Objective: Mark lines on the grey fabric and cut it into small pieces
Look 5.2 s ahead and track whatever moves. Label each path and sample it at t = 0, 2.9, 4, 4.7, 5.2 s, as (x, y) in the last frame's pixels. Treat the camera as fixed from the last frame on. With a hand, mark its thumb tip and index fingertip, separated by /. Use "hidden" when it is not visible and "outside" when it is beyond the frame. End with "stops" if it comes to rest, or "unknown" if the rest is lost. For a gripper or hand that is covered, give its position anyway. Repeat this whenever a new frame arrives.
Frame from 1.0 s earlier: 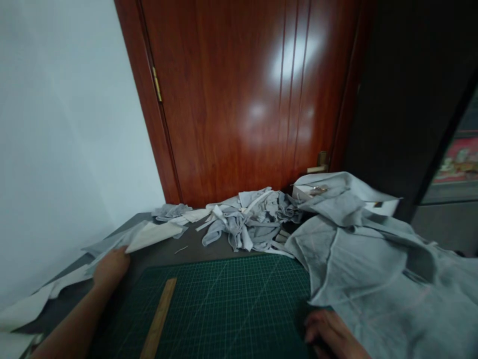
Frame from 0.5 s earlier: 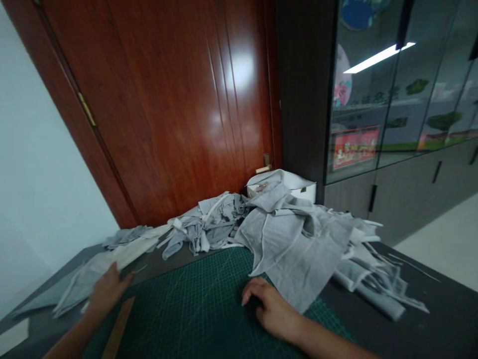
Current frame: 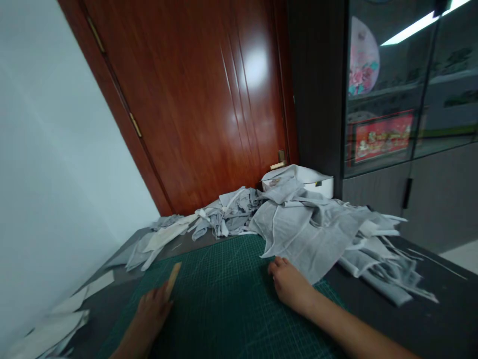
wooden ruler: (167, 292) (209, 308) (207, 308) (230, 298) (177, 245)
bunch of cream and grey fabric scraps: (153, 244) (184, 235) (183, 230) stops
left hand: (168, 302)/(170, 287) (205, 226)/(199, 219) (226, 288)/(221, 288) (252, 280)/(248, 287) (206, 245)/(209, 245)

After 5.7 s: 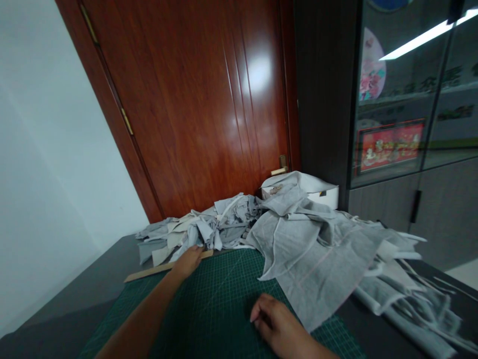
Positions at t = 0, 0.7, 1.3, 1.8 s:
small grey fabric piece: (280, 243) (280, 243) (275, 242) (246, 259)
left hand: (203, 257)/(206, 252) (239, 279)/(238, 259) (266, 252)/(263, 251) (254, 262)/(251, 254)
right hand: (265, 325)/(253, 326) (310, 245)/(319, 230) (298, 261)/(289, 261) (312, 257)/(298, 247)

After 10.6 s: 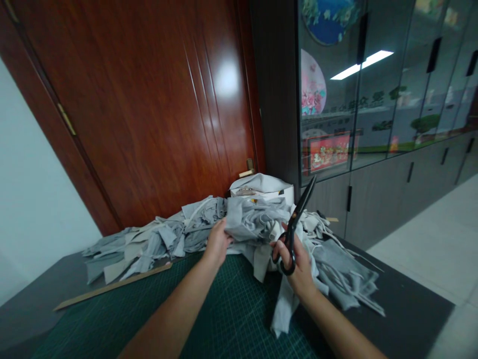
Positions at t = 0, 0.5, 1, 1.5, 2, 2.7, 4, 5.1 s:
black scissors: (294, 221) (253, 257) (250, 282) (261, 278) (261, 290) (258, 318) (255, 296) hidden
large grey fabric sheet: (243, 219) (161, 211) (172, 270) (188, 358) outside outside outside outside
left hand: (226, 219)/(232, 217) (112, 190)/(119, 182) unknown
right hand: (278, 243)/(278, 225) (250, 276)/(246, 261) (243, 287)/(253, 297) (250, 274)/(262, 289) (248, 292)/(262, 300) (254, 328)/(254, 341) (244, 321)/(254, 293) (219, 322)/(218, 328)

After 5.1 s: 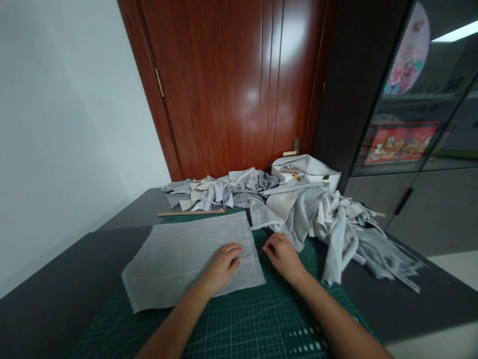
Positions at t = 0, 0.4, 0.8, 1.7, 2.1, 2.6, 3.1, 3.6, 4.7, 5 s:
right hand: (266, 247)/(264, 250) (259, 239)/(258, 243) (258, 246)/(256, 250) (261, 244)/(259, 248) (261, 246)/(259, 248) (258, 249)/(258, 250) (263, 242)/(263, 244) (260, 243)/(261, 247) (257, 248)/(257, 252) (257, 256)/(255, 255)

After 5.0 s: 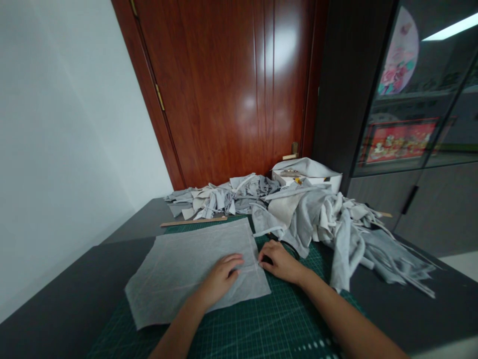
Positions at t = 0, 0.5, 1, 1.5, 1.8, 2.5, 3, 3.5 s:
right hand: (261, 264)/(260, 263) (261, 257)/(260, 259) (267, 246)/(266, 250) (284, 229)/(283, 232) (292, 226)/(289, 229) (301, 235)/(295, 231) (264, 245)/(257, 243) (252, 238)/(251, 240)

